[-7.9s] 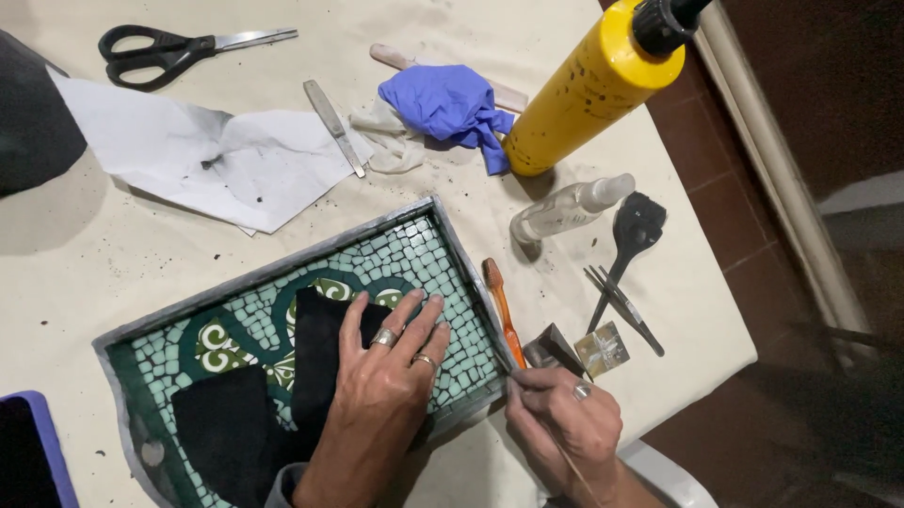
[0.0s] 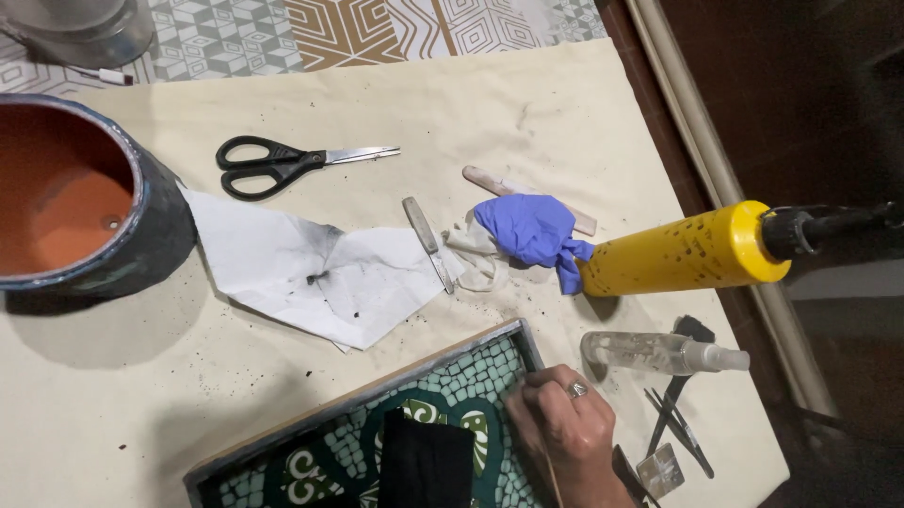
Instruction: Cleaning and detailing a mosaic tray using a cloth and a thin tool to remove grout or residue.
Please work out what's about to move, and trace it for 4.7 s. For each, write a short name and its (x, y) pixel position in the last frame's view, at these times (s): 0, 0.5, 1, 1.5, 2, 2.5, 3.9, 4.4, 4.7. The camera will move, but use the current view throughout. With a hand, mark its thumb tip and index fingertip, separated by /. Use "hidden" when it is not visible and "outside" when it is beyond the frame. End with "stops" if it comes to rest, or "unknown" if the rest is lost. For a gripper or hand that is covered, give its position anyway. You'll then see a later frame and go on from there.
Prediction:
thin stick tool: (548, 459) (545, 459) (487, 476) outside outside outside outside outside (390, 502)
right hand: (514, 383)/(531, 402) (511, 386)/(528, 403) (394, 477)/(412, 472) (252, 500)/outside (251, 502)/outside outside (253, 498)/outside (289, 472)/(315, 491) (293, 472)/(314, 489)

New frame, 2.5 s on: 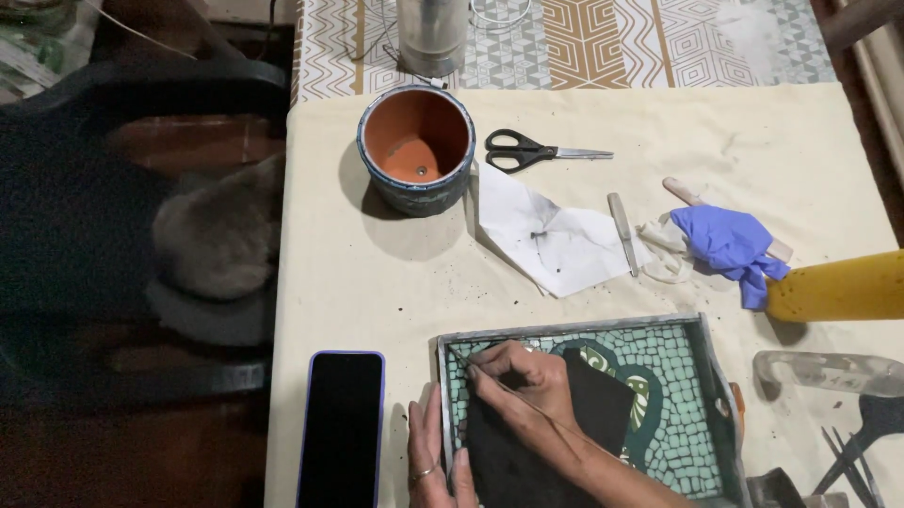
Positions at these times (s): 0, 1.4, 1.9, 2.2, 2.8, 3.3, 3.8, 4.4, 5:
thin stick tool: (551, 418) (552, 416) (577, 420) (574, 412) (577, 415) (571, 413) (568, 411) (531, 413) (529, 415)
left hand: (462, 455)/(416, 408) (460, 453)/(414, 407) (460, 454)/(411, 403) (460, 453)/(411, 403) (458, 453)/(415, 403) (457, 454)/(412, 404) (456, 454)/(410, 405) (458, 465)/(408, 405) (442, 467)/(398, 414)
right hand: (475, 380)/(482, 388) (476, 370)/(485, 383) (500, 365)/(518, 382) (502, 366)/(517, 381) (502, 369)/(520, 385) (496, 373)/(509, 386) (493, 373)/(506, 387) (474, 388)/(491, 394) (476, 393)/(493, 397)

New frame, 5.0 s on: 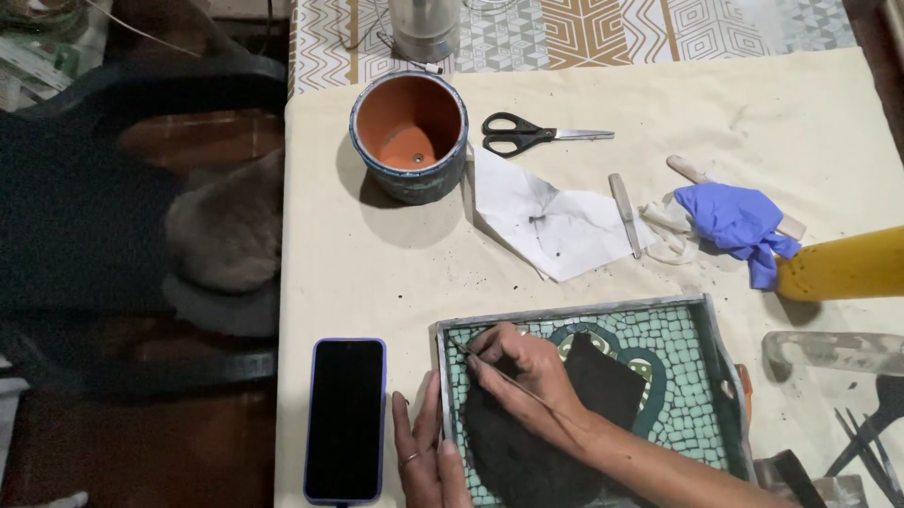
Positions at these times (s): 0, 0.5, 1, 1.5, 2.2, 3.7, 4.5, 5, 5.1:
black cloth: (547, 430) (547, 430) (547, 430) (547, 430) (547, 430) (547, 430) (491, 361) (489, 369) (501, 401)
thin stick tool: (525, 392) (527, 413) (535, 412) (550, 413) (543, 411) (549, 461) (474, 359) (462, 361) (487, 435)
left hand: (445, 445)/(402, 395) (443, 442)/(418, 387) (437, 436)/(395, 389) (438, 437)/(417, 383) (440, 432)/(431, 377) (444, 440)/(430, 378) (437, 453)/(393, 408) (436, 455)/(384, 414) (435, 453)/(384, 412)
right hand: (473, 372)/(490, 375) (474, 393)/(494, 395) (475, 396)/(493, 403) (477, 395)/(493, 403) (477, 407)/(494, 411) (483, 460)/(511, 456) (458, 354)/(447, 326) (453, 360)/(432, 328) (455, 398)/(434, 379)

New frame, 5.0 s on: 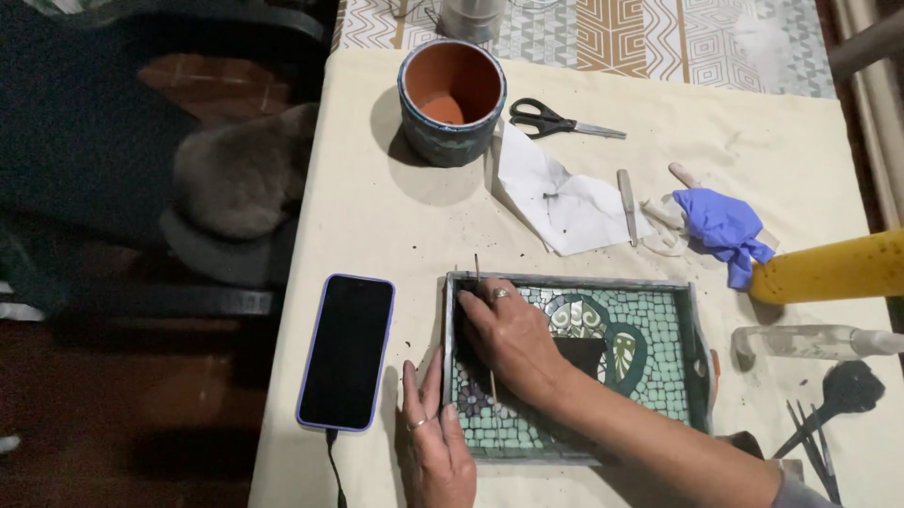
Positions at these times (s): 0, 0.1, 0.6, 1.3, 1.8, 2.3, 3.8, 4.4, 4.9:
black cloth: (508, 339) (517, 369) (539, 369) (616, 356) (541, 344) (532, 344) (469, 391) (494, 406) (461, 363)
thin stick tool: (486, 327) (503, 397) (522, 408) (640, 392) (514, 357) (483, 384) (506, 436) (552, 463) (520, 421)
left hand: (450, 412)/(409, 364) (449, 409)/(409, 363) (450, 406)/(410, 359) (440, 418)/(413, 370) (435, 418)/(399, 373) (442, 418)/(405, 372) (439, 425)/(391, 377) (446, 424)/(398, 371) (443, 422)/(399, 369)
right hand: (476, 326)/(461, 292) (475, 360)/(459, 340) (499, 402)/(482, 382) (635, 350)/(625, 320) (502, 329)/(504, 300) (493, 350)/(489, 318) (492, 434)/(483, 399) (516, 433)/(518, 431) (491, 394)/(470, 364)

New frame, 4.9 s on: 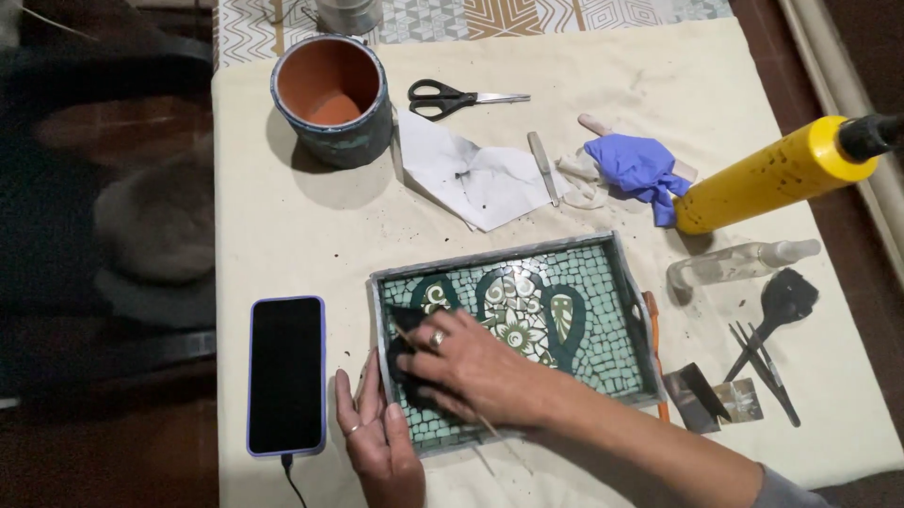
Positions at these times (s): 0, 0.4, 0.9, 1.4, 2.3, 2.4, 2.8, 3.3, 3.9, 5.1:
green mosaic tray: (513, 343) (513, 343) (513, 343) (513, 343) (513, 343) (513, 343) (513, 343) (510, 336) (554, 334) (518, 352)
black cloth: (412, 356) (569, 378) (512, 387) (428, 401) (596, 304) (596, 304) (596, 304) (596, 304) (596, 304) (476, 300)
thin stick tool: (463, 399) (644, 402) (590, 421) (502, 441) (571, 338) (569, 341) (543, 345) (620, 293) (646, 288) (513, 348)
left hand: (393, 418)/(341, 377) (393, 416)/(338, 373) (394, 414)/(337, 370) (386, 420)/(337, 373) (377, 408)/(343, 361) (376, 404)/(361, 355) (375, 406)/(351, 360) (420, 411)/(373, 365) (414, 356)/(391, 303) (436, 357)/(384, 310)
right hand: (430, 380)/(405, 356) (587, 400)/(558, 401) (536, 420)/(519, 420) (462, 440)/(444, 430) (508, 351)/(505, 353) (501, 363)/(504, 356) (463, 388)/(480, 382) (573, 296)/(568, 236) (623, 255)/(622, 233) (480, 330)/(470, 315)

